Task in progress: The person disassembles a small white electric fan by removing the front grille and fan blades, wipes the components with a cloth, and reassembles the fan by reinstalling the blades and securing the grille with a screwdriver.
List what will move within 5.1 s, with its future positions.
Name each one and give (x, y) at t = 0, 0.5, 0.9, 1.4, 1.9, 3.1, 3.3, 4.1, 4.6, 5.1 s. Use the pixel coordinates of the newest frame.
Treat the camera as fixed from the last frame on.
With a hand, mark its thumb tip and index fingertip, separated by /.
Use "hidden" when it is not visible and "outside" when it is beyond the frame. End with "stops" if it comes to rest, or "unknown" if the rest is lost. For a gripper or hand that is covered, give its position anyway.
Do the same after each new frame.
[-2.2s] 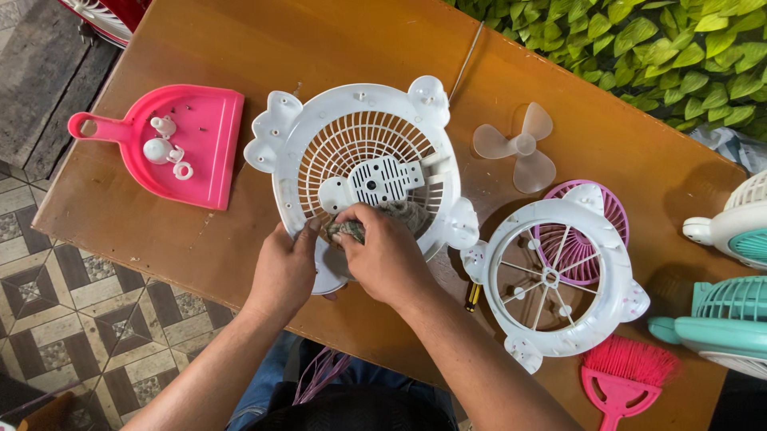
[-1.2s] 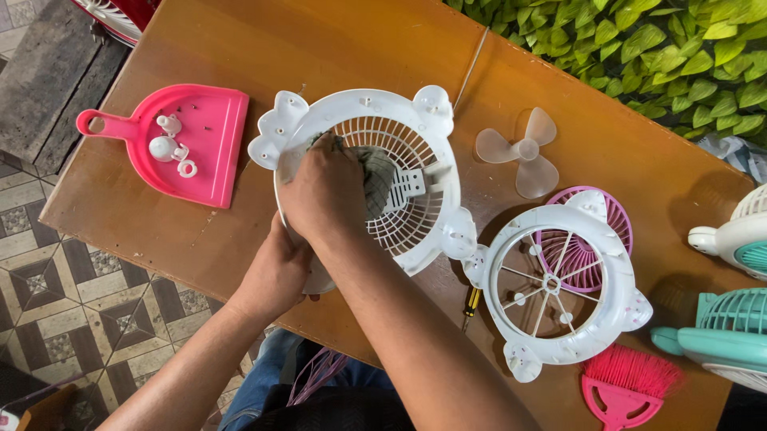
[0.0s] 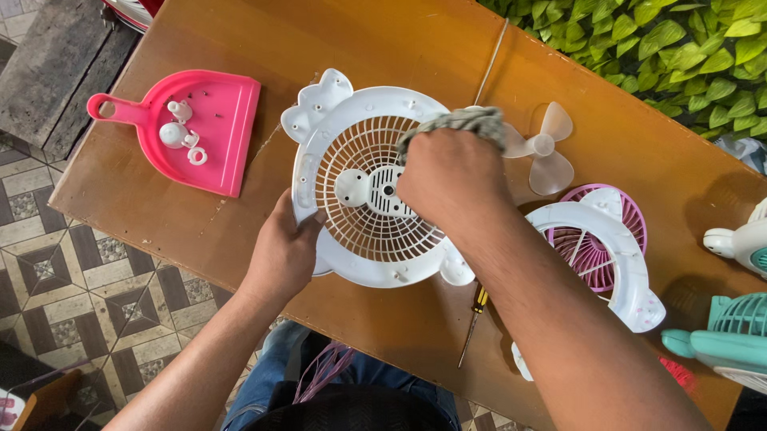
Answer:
white rear fan housing with motor: (378, 186) (380, 181) (388, 178) (395, 179) (390, 175) (396, 171) (374, 171) (387, 164) (380, 169) (371, 170)
green checked cloth: (461, 126) (469, 188) (366, 228) (392, 102) (371, 138) (346, 161) (354, 198) (457, 232) (425, 255) (443, 176)
left hand: (325, 207)/(318, 185) (320, 208)/(316, 188) (331, 201)/(326, 183) (308, 206)/(315, 175) (311, 212)/(315, 181) (268, 183)/(318, 182) (245, 181)/(315, 175) (329, 197)/(321, 179) (319, 198)/(323, 178) (307, 193)/(308, 174)
right hand: (430, 168)/(433, 172) (414, 243)/(420, 238) (378, 228)/(372, 235) (335, 113)/(345, 84) (319, 156)/(321, 128) (322, 167)/(335, 155) (307, 248)/(317, 237) (460, 243)/(507, 217) (459, 252)/(463, 223) (445, 224)/(461, 192)

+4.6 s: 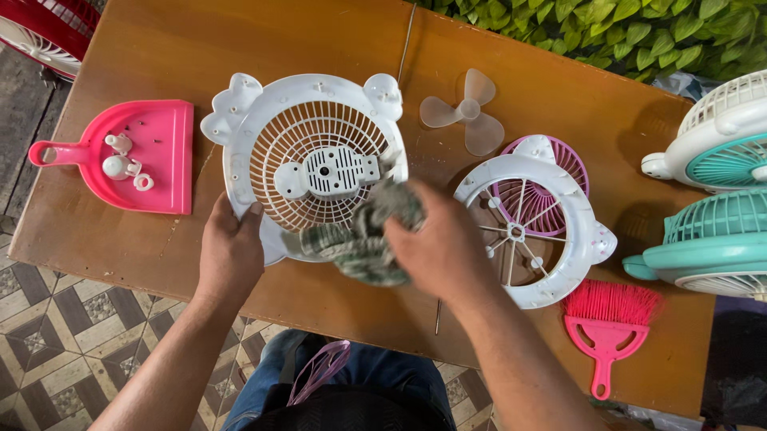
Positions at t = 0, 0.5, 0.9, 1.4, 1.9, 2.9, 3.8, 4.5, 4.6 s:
green checked cloth: (366, 237) (369, 161) (366, 77) (339, 98) (420, 209) (327, 216) (566, 341) (554, 310) (566, 268)
left hand: (259, 203)/(262, 184) (246, 201)/(247, 183) (256, 200)/(255, 183) (256, 199)/(254, 186) (255, 204)/(254, 187) (262, 210)/(263, 193) (270, 198)/(271, 192) (264, 208)/(261, 210) (264, 217)/(261, 208)
right hand: (396, 227)/(397, 201) (386, 207)/(396, 174) (388, 118)/(386, 83) (382, 132)/(377, 129) (355, 241)/(363, 227) (367, 209)/(364, 208) (568, 331)/(575, 300) (566, 284)/(612, 293) (562, 248)/(590, 252)

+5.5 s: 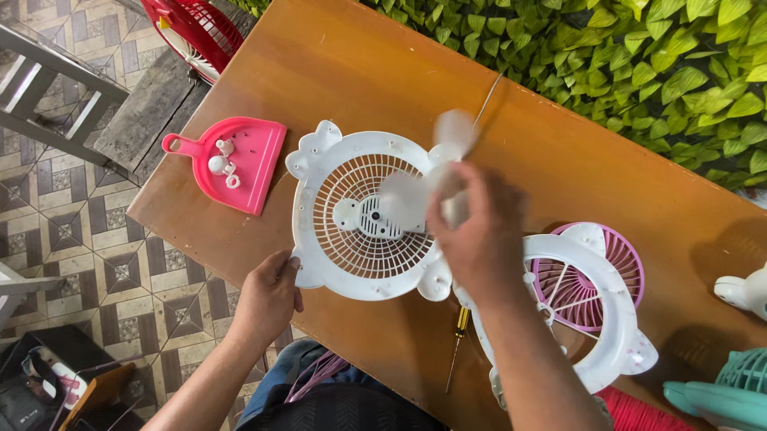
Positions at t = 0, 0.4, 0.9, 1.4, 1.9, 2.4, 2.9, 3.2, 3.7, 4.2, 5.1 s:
white front fan grille with pink ears: (557, 314) (557, 314) (557, 314) (557, 314) (557, 314) (557, 314) (547, 317) (542, 314) (553, 305) (638, 241) (366, 222)
translucent three-blade fan propeller: (437, 180) (368, 213) (367, 212) (365, 212) (373, 213) stops
left hand: (297, 262)/(303, 258) (294, 263)/(299, 259) (292, 262)/(298, 259) (292, 261)/(298, 261) (294, 262)/(297, 257) (293, 265)/(300, 266) (293, 263)/(304, 278) (291, 265)/(302, 290) (292, 266)/(306, 288) (256, 247)/(280, 231) (284, 238)/(307, 230)
right hand: (438, 204)/(458, 176) (366, 225)/(370, 199) (360, 225)/(371, 201) (346, 208)/(378, 212) (359, 252)/(362, 237) (449, 274)/(454, 263) (618, 360)/(637, 361) (612, 370)/(647, 384) (651, 352)/(634, 337) (574, 398)/(653, 321) (440, 237)/(457, 216)

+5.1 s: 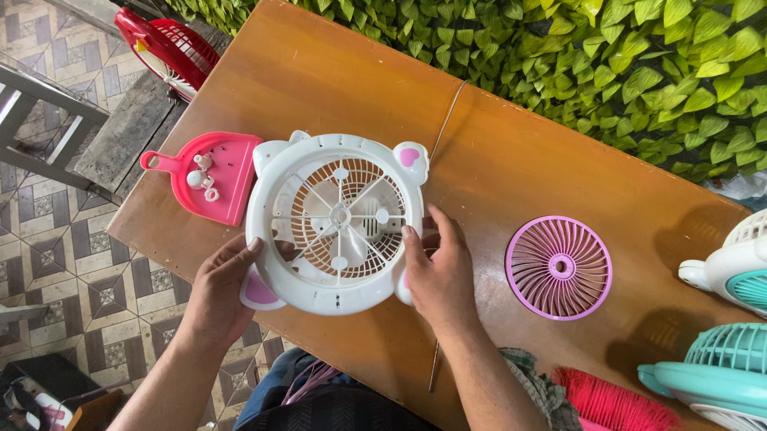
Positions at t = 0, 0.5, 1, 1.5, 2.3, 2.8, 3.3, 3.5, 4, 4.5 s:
white front fan grille with pink ears: (337, 223) (344, 215) (344, 211) (345, 212) (344, 218) (343, 215) (348, 215) (350, 213) (349, 221) (349, 221)
left hand: (254, 242)/(278, 234) (275, 237)/(278, 228) (277, 225)/(284, 214) (257, 214)/(279, 219) (278, 218)/(288, 221) (275, 211)/(284, 221) (284, 207)/(287, 203) (287, 203)/(288, 200) (214, 278)/(232, 281) (192, 312)/(199, 330)
right hand: (406, 232)/(424, 212) (401, 229)/(423, 208) (405, 221)/(424, 201) (405, 222)/(419, 216) (405, 214)/(406, 209) (405, 206)/(408, 209) (407, 212)/(413, 215) (411, 207)/(422, 212) (288, 336)/(306, 327) (250, 384)/(269, 380)

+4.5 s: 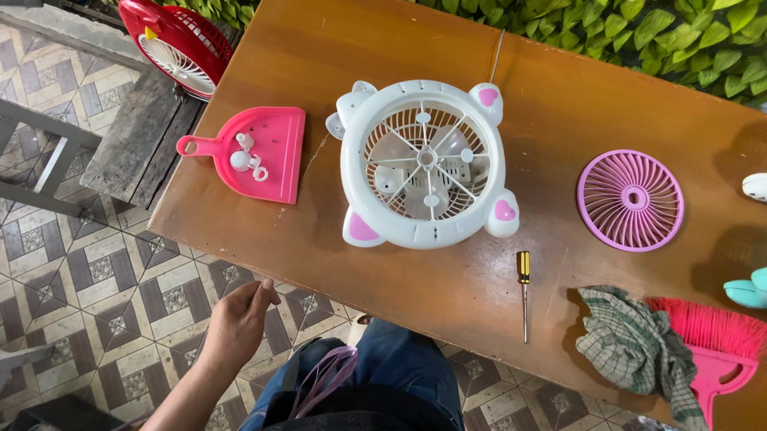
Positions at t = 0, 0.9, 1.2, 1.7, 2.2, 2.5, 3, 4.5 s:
white rear fan housing with motor: (419, 165) (419, 165) (419, 165) (417, 163) (415, 156) (415, 157) (423, 158) (435, 187)
white front fan grille with pink ears: (425, 162) (425, 162) (425, 162) (424, 161) (421, 154) (421, 154) (432, 168) (439, 252)
yellow and black screwdriver: (525, 289) (524, 270) (529, 251) (534, 239) (533, 246) stops
left hand: (268, 283)/(273, 303) (231, 166)/(219, 158) (238, 158)/(224, 146) (341, 172)/(348, 181) (333, 169)/(342, 177) (339, 170)/(345, 161) (345, 203)/(339, 161) (348, 209)/(352, 187)
right hand: (380, 314)/(391, 312) (514, 283)/(538, 272) (525, 257)/(535, 248) (529, 235)/(547, 222) (477, 146)/(469, 154) (478, 149)/(463, 151) (484, 179)/(482, 156) (491, 227)/(499, 198)

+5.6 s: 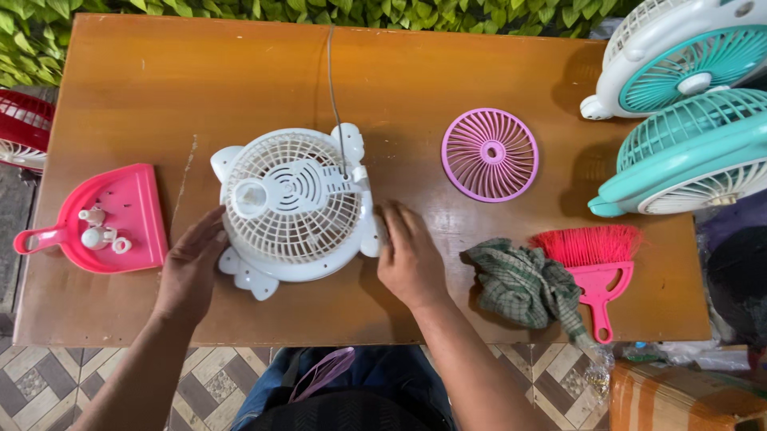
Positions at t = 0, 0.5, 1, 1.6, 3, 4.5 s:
yellow and black screwdriver: hidden (421, 227) (421, 226) (424, 225) (430, 221) (394, 237)
left hand: (224, 236)/(226, 211) (83, 228)/(88, 225) (87, 201)/(93, 194) (106, 203)/(108, 198) (176, 221)/(176, 214) (225, 232)/(227, 221)
right hand: (392, 242)/(387, 206) (419, 237)/(428, 223) (418, 237)/(427, 225) (422, 235)/(430, 225) (426, 231)/(438, 220) (367, 244)/(389, 235)

